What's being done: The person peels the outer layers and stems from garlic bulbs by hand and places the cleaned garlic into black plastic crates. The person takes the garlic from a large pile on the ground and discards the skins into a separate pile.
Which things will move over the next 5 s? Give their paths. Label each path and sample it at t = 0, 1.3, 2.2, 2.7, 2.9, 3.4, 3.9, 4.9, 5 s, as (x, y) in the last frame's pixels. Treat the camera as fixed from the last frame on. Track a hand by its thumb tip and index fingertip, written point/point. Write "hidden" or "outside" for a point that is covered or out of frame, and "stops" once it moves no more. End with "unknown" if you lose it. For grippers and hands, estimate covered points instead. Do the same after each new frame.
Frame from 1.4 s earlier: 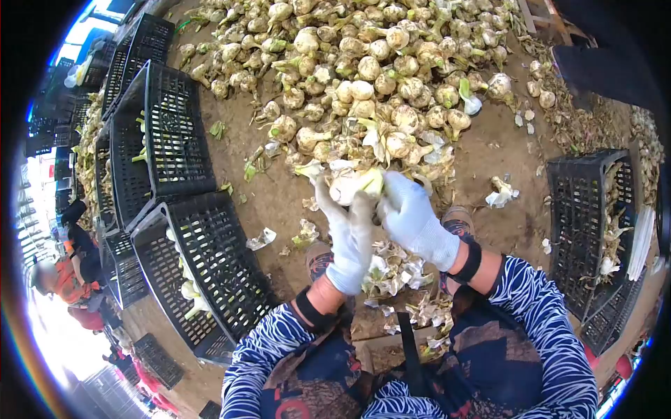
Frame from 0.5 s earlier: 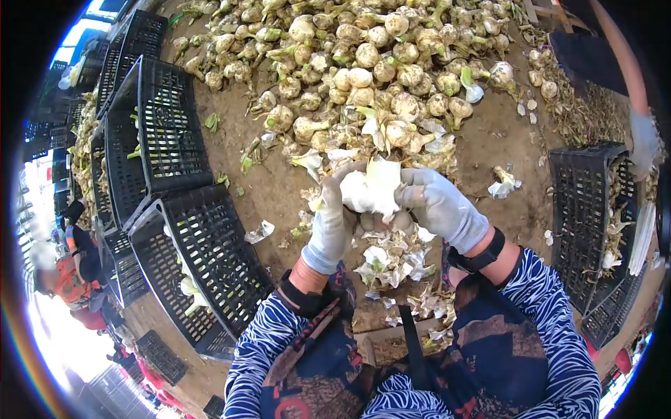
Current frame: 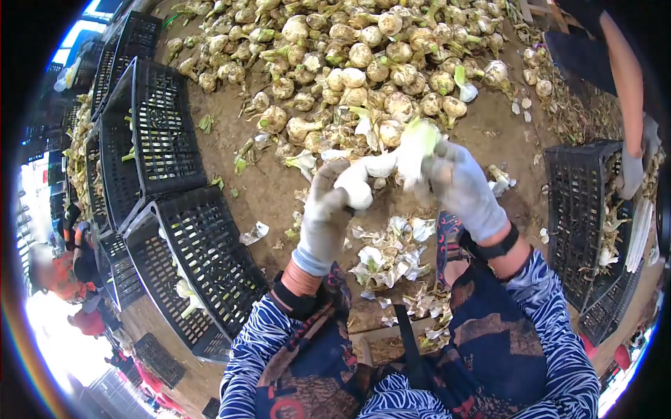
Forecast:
garlic bulb with green stem: (354, 189) (318, 196) (312, 196) (317, 208) (306, 192) hidden hidden hidden hidden
left hand: (337, 189)/(350, 162) (296, 176)/(313, 174) (287, 179)/(309, 172) (302, 179)/(331, 172) (277, 175)/(300, 167) (164, 165)/(181, 150) (357, 170)/(365, 148) (347, 191)/(339, 182) (357, 199)/(339, 181)
right hand: (422, 165)/(406, 162) (359, 175)/(367, 172) (328, 175)/(325, 183) (335, 209)/(325, 184) (365, 184)/(366, 173) (373, 241)/(357, 227) (389, 173)/(384, 142) (390, 209)/(396, 188) (379, 195)/(383, 174)

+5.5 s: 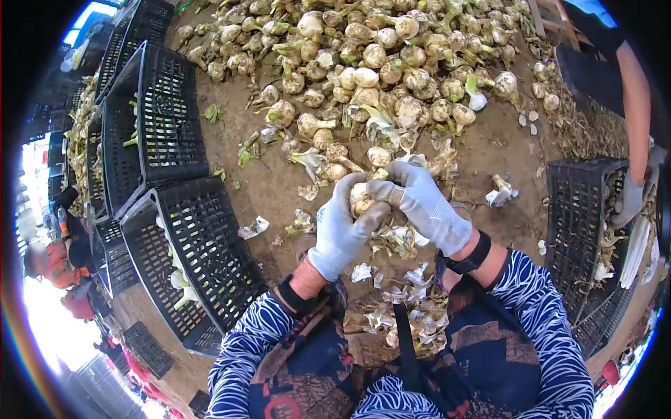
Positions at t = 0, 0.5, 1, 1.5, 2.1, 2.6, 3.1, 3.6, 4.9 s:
small garlic bulb with green stem: (364, 198) (363, 193) (355, 204) (351, 175) (355, 210) (352, 186) (350, 193) (353, 198) (341, 221)
left hand: (382, 206)/(360, 177) (380, 197)/(365, 175) (326, 165)/(362, 175) (319, 163)/(356, 158) (331, 184)/(363, 188) (345, 186)/(345, 163) (335, 196)/(339, 157) (346, 200)/(343, 171) (313, 201)/(334, 190)
right hand: (370, 187)/(378, 186) (373, 184)/(380, 182) (375, 191)/(374, 187) (371, 195)/(365, 187) (408, 166)/(414, 134) (375, 187)/(375, 176) (366, 196)/(360, 172) (360, 203)/(361, 187) (359, 254)/(348, 212)

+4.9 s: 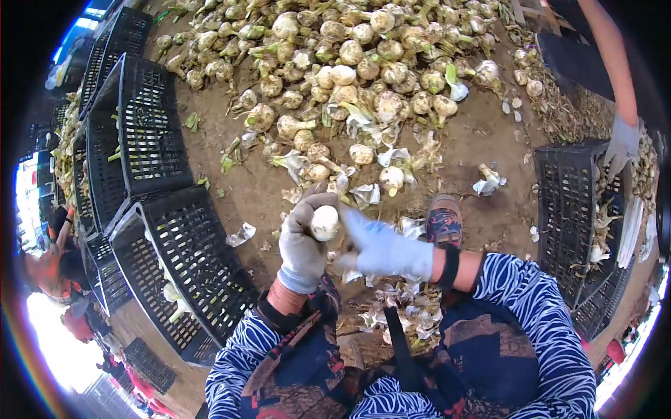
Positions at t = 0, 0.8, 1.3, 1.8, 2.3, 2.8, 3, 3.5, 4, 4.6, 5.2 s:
small garlic bulb with green stem: (325, 221) (339, 208) (326, 212) (347, 228) (337, 208) (334, 214) (342, 211) (347, 236) (332, 231) (323, 246) (325, 222)
garlic bulb with long pale stem: (392, 178) (350, 184) (333, 189) (345, 191) (334, 163) (337, 180) (340, 177) (362, 200) (346, 197) (352, 226) (355, 197)
left hand: (295, 203)/(316, 191) (370, 201)/(341, 165) (350, 193)/(324, 177) (328, 186)/(356, 182) (327, 168)/(327, 154) (306, 171)/(343, 168) (319, 167)/(349, 164) (325, 202)/(364, 185) (337, 196)/(343, 182) (348, 228)/(351, 209) (330, 189)/(341, 188)
right hand: (346, 254)/(332, 212) (361, 167)/(361, 172) (371, 182)/(348, 171) (360, 172)/(357, 181) (363, 188)/(353, 172) (386, 151)/(383, 129) (348, 186)/(343, 158) (375, 153)/(380, 147) (371, 198)/(363, 183) (358, 190)/(355, 176) (362, 203)/(352, 169)

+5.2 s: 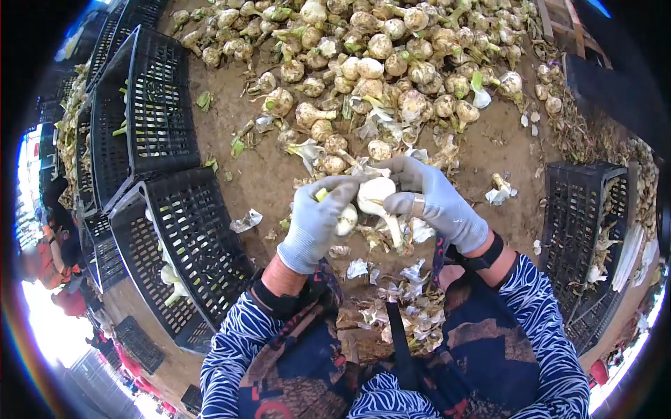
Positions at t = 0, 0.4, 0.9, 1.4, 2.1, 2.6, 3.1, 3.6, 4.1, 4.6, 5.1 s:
small garlic bulb with green stem: (344, 219) (338, 215) (352, 204) (357, 217) (358, 208) (292, 178) (362, 225) (154, 163) hidden hidden hidden
garlic bulb with long pale stem: (376, 196) (385, 182) (397, 196) (415, 177) (409, 201) (431, 190) (374, 186) (147, 147) hidden hidden hidden
garlic bulb with long green stem: hidden hidden hidden hidden hidden (344, 189) (340, 180) (338, 173) (336, 168) (379, 197) (369, 196)
left hand: (354, 186)/(363, 185) (363, 200)/(363, 180) (367, 187)/(370, 182) (380, 201)/(376, 175) (383, 202)/(381, 190) (316, 166)/(323, 161) (370, 191)/(371, 156) (119, 164)/(140, 133) (352, 196)/(352, 177) (391, 216)/(378, 174) (382, 211)/(369, 173)
right hand: (388, 205)/(377, 168) (392, 200)/(383, 164) (407, 207)/(395, 174) (439, 178)/(412, 149) (431, 191)/(398, 178) (436, 192)/(420, 163) (402, 179)/(390, 183) (393, 204)/(392, 205) (403, 206)/(407, 204) (393, 186)/(392, 181) (402, 180)/(383, 177)

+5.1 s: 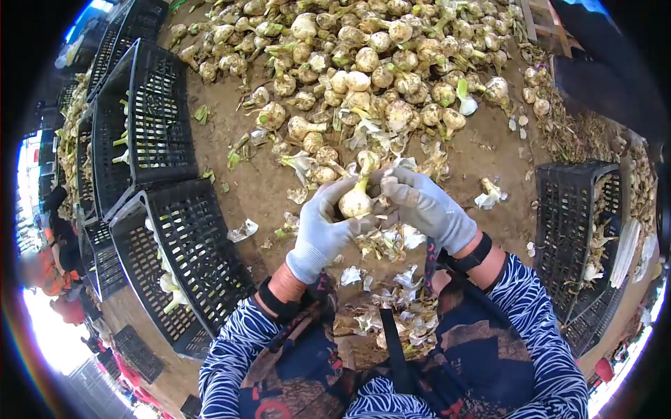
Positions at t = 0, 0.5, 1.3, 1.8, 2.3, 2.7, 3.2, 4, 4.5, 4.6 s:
garlic bulb with long green stem: (355, 203) (356, 199) (352, 173) (344, 225) (349, 191) (348, 199) (347, 211) (335, 217) (315, 219) (311, 211)
left hand: (368, 217)/(355, 181) (371, 217)/(365, 178) (340, 184)/(334, 160) (339, 186)/(357, 209) (364, 223)/(342, 167) (331, 217)/(359, 188) (328, 185)/(360, 183) (318, 190)/(330, 177) (308, 189)/(329, 174) (300, 193)/(319, 171)
right hand: (385, 186)/(368, 184) (382, 187)/(369, 186) (378, 185)/(377, 180) (371, 236)/(361, 237) (368, 221)/(352, 212) (392, 194)/(371, 199) (400, 185)/(376, 184) (372, 208)/(360, 195) (344, 224)/(330, 201) (350, 261)/(340, 250)

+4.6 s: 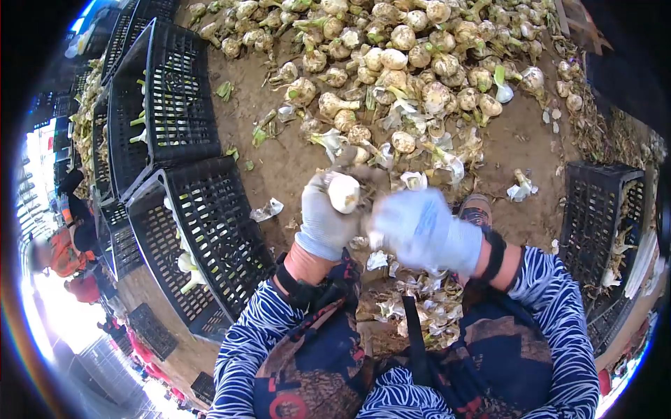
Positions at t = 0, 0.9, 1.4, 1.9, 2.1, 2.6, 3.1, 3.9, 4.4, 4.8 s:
garlic bulb with long green stem: (344, 193) (372, 220) (375, 218) (386, 227) (380, 217) (376, 215) (375, 230) (360, 216) (347, 211) (342, 197)
round garlic bulb with yellow-green stem: (404, 142) (401, 139) (392, 189) (396, 189) (397, 187) (385, 169) (402, 199) (376, 182) (351, 175) (336, 167)
left hand: (333, 173)/(354, 151) (386, 201)/(391, 194) (399, 209)/(384, 156) (407, 203)/(381, 155) (406, 204)/(377, 141) (363, 163)/(380, 163) (373, 183)/(407, 185) (345, 169)/(380, 164) (325, 160)/(361, 160) (315, 156)/(349, 154)
right hand: (385, 247)/(374, 235) (411, 163)/(392, 141) (397, 177)/(392, 172) (421, 191)/(404, 175) (417, 186)/(406, 176) (405, 191)/(401, 181) (440, 149)/(427, 137) (422, 161)/(416, 150) (375, 212)/(377, 202) (420, 211)/(408, 187)

